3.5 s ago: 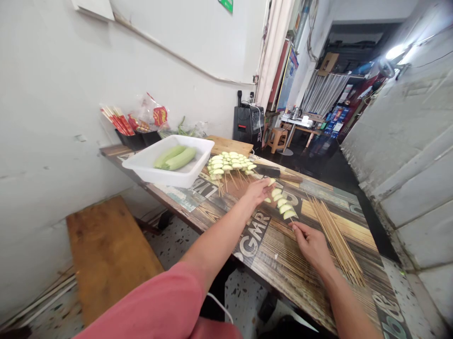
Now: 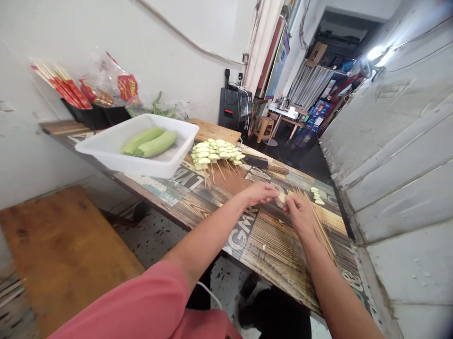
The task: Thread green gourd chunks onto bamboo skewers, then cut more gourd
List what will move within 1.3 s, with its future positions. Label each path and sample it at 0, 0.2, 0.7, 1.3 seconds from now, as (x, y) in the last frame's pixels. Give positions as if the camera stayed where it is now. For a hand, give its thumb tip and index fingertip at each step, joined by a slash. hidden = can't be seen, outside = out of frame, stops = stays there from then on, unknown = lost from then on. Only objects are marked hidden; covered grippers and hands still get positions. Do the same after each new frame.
single bamboo skewer: (285, 202) (283, 202) (277, 192) (238, 200)
green gourd chunk: (282, 197) (281, 198) (275, 186) (236, 198)
left hand: (283, 193)/(279, 196) (282, 195)/(278, 198) (272, 183)/(272, 184) (229, 176)/(227, 175)
right hand: (285, 196)/(283, 200) (284, 198)/(280, 201) (281, 193)/(276, 195) (232, 197)/(238, 205)

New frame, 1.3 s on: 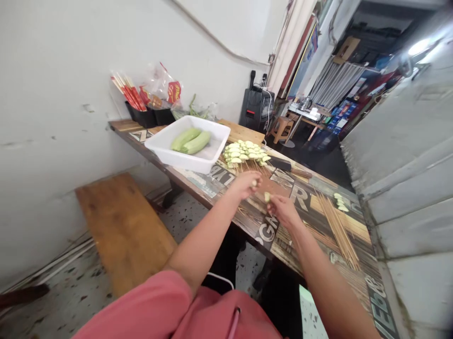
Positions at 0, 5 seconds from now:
wooden cutting board: (242, 133) (267, 123)
left hand: (262, 176)/(260, 176) (234, 188)/(237, 191)
right hand: (265, 195)/(268, 203) (295, 114)/(290, 114)

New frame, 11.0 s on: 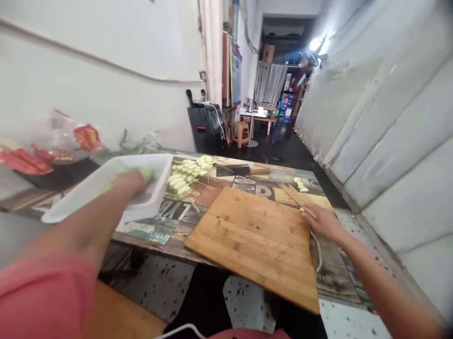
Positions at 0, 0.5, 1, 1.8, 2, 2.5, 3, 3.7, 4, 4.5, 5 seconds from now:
pale green gourd: hidden (151, 150) (253, 219) (253, 219) (256, 221) (254, 225) (254, 227) (255, 227) (273, 229) (263, 224) (260, 224)
cleaver with wooden handle: (235, 170) (235, 170) (235, 170) (250, 173) (291, 183) (344, 223) (336, 230) (331, 228) (344, 222) (321, 215) (325, 234)
green gourd stem end: hidden hidden hidden hidden (216, 233) (221, 236) (222, 239) (222, 232) (275, 255) (287, 222) hidden
right hand: (303, 213)/(300, 205) (299, 196)/(298, 193) unknown

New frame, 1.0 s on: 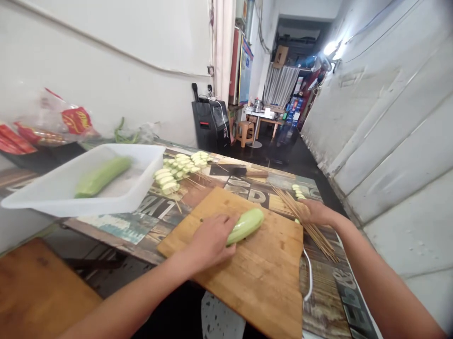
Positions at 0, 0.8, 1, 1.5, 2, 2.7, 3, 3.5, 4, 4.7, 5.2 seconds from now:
pale green gourd: (239, 230) (239, 229) (241, 233) (239, 237) (239, 240) (239, 239) (258, 246) (249, 238) (245, 237) (244, 237) (241, 243)
cleaver with wooden handle: (230, 170) (245, 176) (286, 193) (346, 257) (335, 264) (328, 258) (346, 255) (316, 244) (318, 270) (314, 272) (317, 244)
green gourd stem end: hidden hidden (194, 241) (197, 246) (198, 250) (199, 242) (257, 278) (277, 238) hidden hidden hidden
left hand: (232, 244)/(240, 218) (242, 245)/(241, 220) (247, 248)/(243, 229) (260, 247)/(262, 222) (261, 246)/(261, 221) (255, 249)/(264, 219) (250, 263)/(271, 269) (247, 250)/(249, 222) (261, 251)/(254, 228) (260, 254)/(255, 230) unknown

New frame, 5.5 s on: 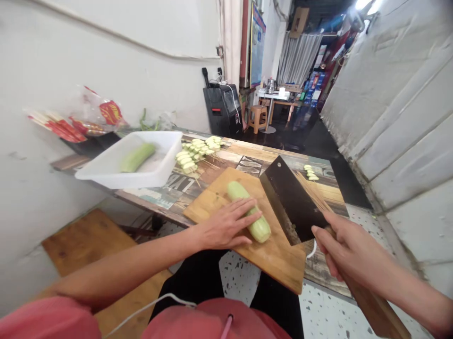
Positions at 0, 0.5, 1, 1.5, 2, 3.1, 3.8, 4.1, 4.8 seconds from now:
cleaver with wooden handle: (292, 201) (272, 192) (267, 195) (269, 196) (265, 195) (264, 193) (264, 191) (260, 188) (261, 188)
left hand: (251, 236)/(261, 214) (257, 212)/(240, 185) (260, 206)/(234, 179) (259, 205)/(237, 182) (261, 207)/(238, 181) unknown
right hand: (310, 228)/(319, 241) (294, 225)/(302, 230) (288, 228)/(299, 234) (289, 228)/(299, 234) (285, 220)/(292, 223) (282, 216)/(287, 218) (282, 215)/(283, 216) stops

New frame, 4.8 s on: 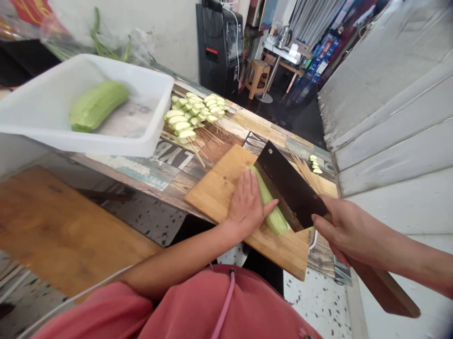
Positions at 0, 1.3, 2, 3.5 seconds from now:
cleaver with wooden handle: (289, 187) (277, 195) (279, 202) (286, 192)
left hand: (277, 200)/(256, 170) (268, 201)/(256, 175) (264, 194)/(253, 171) (259, 195)/(247, 173)
right hand: (314, 221)/(312, 223) (287, 232)/(284, 227) (295, 231)/(289, 231) (303, 224)/(296, 221)

